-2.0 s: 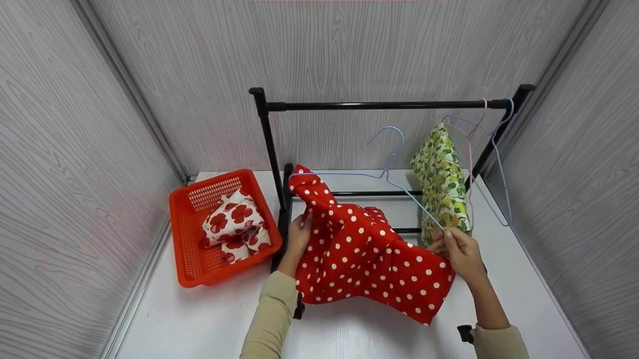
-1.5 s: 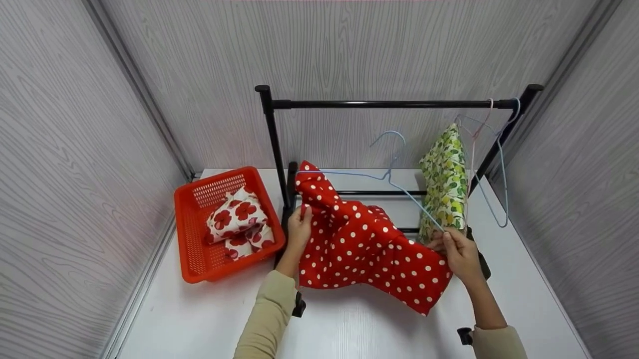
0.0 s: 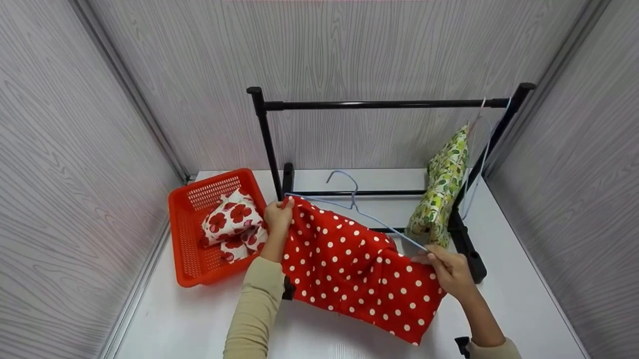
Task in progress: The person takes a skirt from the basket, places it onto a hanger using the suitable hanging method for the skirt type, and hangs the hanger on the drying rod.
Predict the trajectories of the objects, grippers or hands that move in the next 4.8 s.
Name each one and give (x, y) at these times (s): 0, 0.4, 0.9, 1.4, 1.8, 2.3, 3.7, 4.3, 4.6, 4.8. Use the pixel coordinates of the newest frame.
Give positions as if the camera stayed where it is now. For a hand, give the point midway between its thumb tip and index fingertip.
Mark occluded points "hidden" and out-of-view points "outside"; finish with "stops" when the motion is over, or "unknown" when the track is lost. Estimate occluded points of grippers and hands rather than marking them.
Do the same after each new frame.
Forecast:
red polka-dot skirt: (357, 267) (357, 275) (349, 268) (346, 263) (349, 262) (359, 257) (371, 261) (372, 267) (369, 266) (366, 261)
light blue wire hanger: (353, 207) (346, 219) (355, 209) (362, 199) (375, 198) (378, 192) (399, 188) (382, 196) stops
left hand: (287, 197) (289, 200) (275, 191) (268, 190) (275, 200) (275, 198) (280, 196) (287, 207) (278, 204) (279, 193)
right hand: (417, 249) (415, 254) (417, 250) (417, 246) (426, 241) (438, 238) (464, 236) (454, 239) (450, 242) (447, 241)

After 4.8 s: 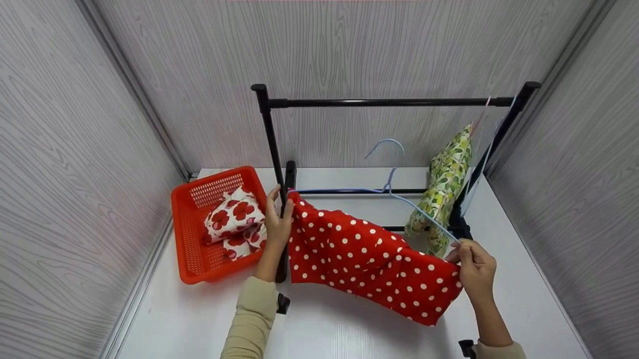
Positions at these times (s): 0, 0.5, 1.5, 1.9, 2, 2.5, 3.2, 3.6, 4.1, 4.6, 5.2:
red polka-dot skirt: (369, 259) (359, 265) (374, 248) (378, 232) (377, 227) (382, 202) (401, 187) (419, 189) (420, 194) (427, 192) (431, 194)
light blue wire hanger: (387, 190) (370, 195) (397, 184) (400, 167) (400, 164) (417, 142) (434, 128) (452, 132) (453, 136) (467, 138) (472, 137)
left hand: (283, 190) (279, 193) (275, 198) (283, 222) (284, 228) (284, 250) (280, 256) stops
right hand: (451, 240) (437, 245) (449, 244) (441, 235) (438, 233) (423, 216) (428, 190) (442, 190) (453, 194) (467, 196) (474, 197)

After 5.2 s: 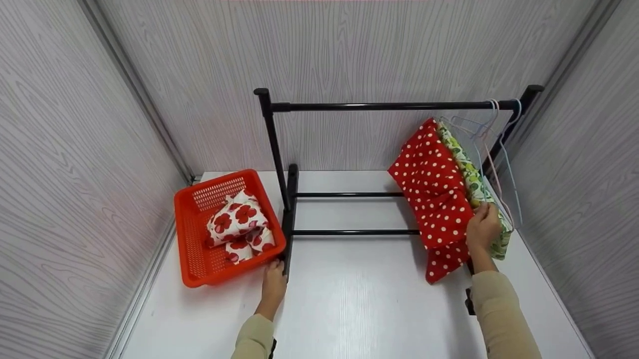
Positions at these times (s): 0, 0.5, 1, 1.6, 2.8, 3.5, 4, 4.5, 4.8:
left hand: (280, 264) (281, 264) (280, 264) (280, 264) (258, 231) (265, 238) (264, 241) (255, 234) (251, 221)
right hand: (478, 201) (475, 220) (466, 253) (468, 265) (473, 267) stops

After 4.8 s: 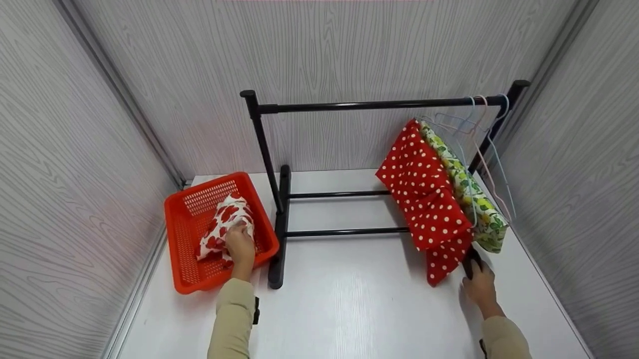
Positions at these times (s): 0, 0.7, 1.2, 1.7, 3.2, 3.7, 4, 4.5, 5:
white skirt with red flowers: (227, 227) (232, 237) (233, 236) (237, 227) (327, 205) (322, 222) (320, 226) (323, 242) (323, 244)
left hand: (243, 224) (246, 232) (238, 236) (231, 217) (297, 170) (300, 198) (301, 206) (309, 214) (320, 223)
right hand: (465, 264) (466, 264) (466, 264) (465, 264) (466, 262) (464, 262) (463, 265) (421, 272) (371, 271)

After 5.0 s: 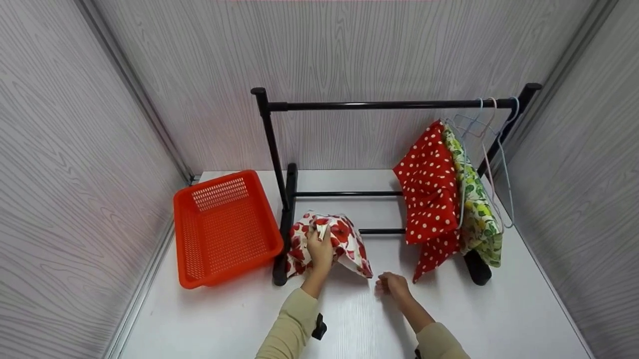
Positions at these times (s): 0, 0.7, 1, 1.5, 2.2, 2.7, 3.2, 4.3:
white skirt with red flowers: (329, 242) (330, 243) (333, 247) (338, 249) (343, 247) (347, 240) (348, 244) (352, 247)
left hand: (325, 221) (346, 246) (326, 243) (295, 247) (302, 252) (292, 241) (317, 260) (297, 269)
right hand: (375, 271) (356, 251) (356, 259) (359, 266) (383, 242) (387, 208) (397, 215) (397, 256)

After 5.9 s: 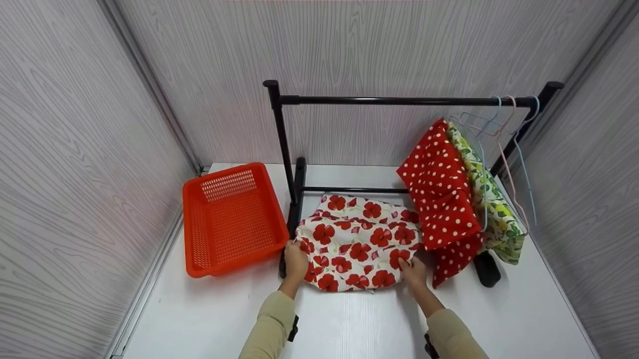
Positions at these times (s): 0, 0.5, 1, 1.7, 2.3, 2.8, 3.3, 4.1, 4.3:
white skirt with red flowers: (359, 244) (352, 242) (354, 244) (361, 255) (355, 253) (351, 259) (350, 258) (347, 250) (348, 249)
left hand: (297, 243) (300, 259) (302, 262) (299, 259) (299, 267) (357, 292) (365, 292) (365, 274) (365, 271)
right hand: (397, 254) (391, 216) (391, 244) (407, 262) (396, 236) (401, 262) unknown

